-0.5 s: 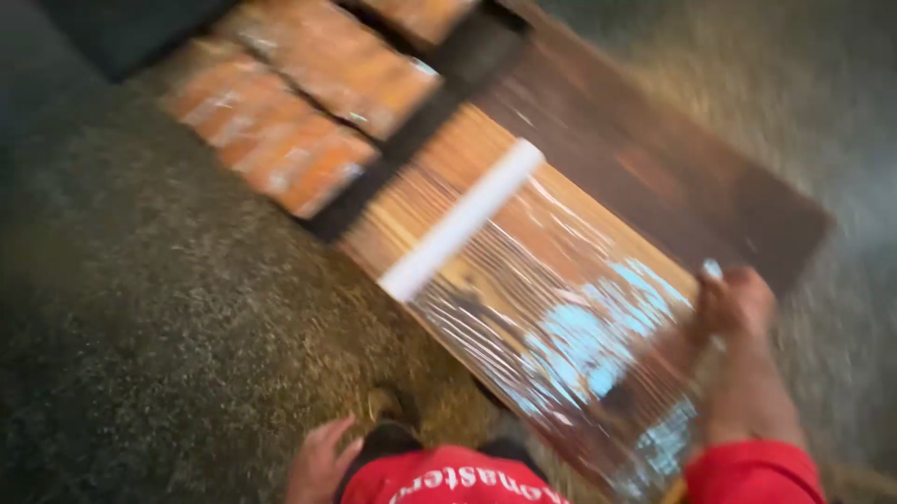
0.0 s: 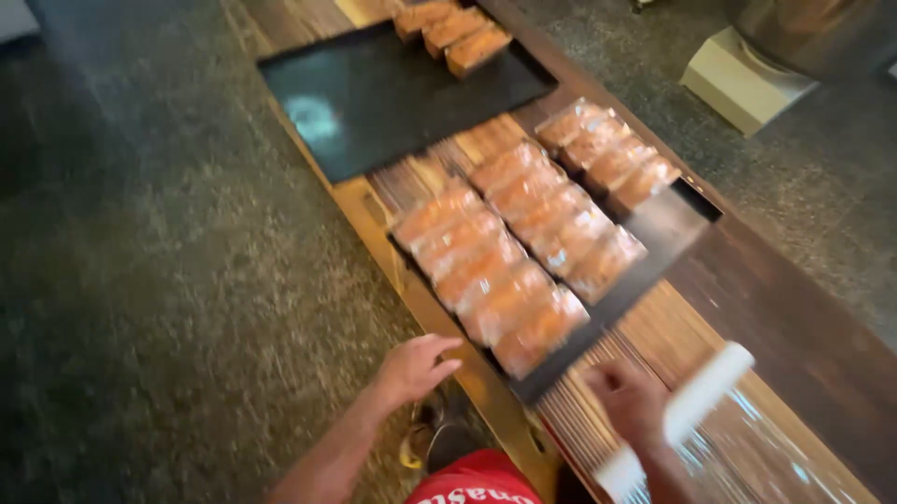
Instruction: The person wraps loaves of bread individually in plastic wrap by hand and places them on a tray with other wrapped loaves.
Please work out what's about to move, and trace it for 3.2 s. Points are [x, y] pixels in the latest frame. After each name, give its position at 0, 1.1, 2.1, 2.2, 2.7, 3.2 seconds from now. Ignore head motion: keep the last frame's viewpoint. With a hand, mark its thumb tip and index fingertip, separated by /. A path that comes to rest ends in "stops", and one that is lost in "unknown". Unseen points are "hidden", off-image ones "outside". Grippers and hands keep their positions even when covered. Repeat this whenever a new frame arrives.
loaf in brown patterned paper mold: [478, 49] [475, 34] outside outside outside outside
clear plastic wrap sheet: [764, 455] [764, 455] [764, 455] [764, 455] [764, 455] outside
left hand: [454, 361]/[455, 343] [452, 91]/[464, 72] [661, 480]/[675, 473] outside/[722, 498] outside outside
right hand: [592, 371]/[594, 375] [411, 303]/[413, 315] outside outside outside outside

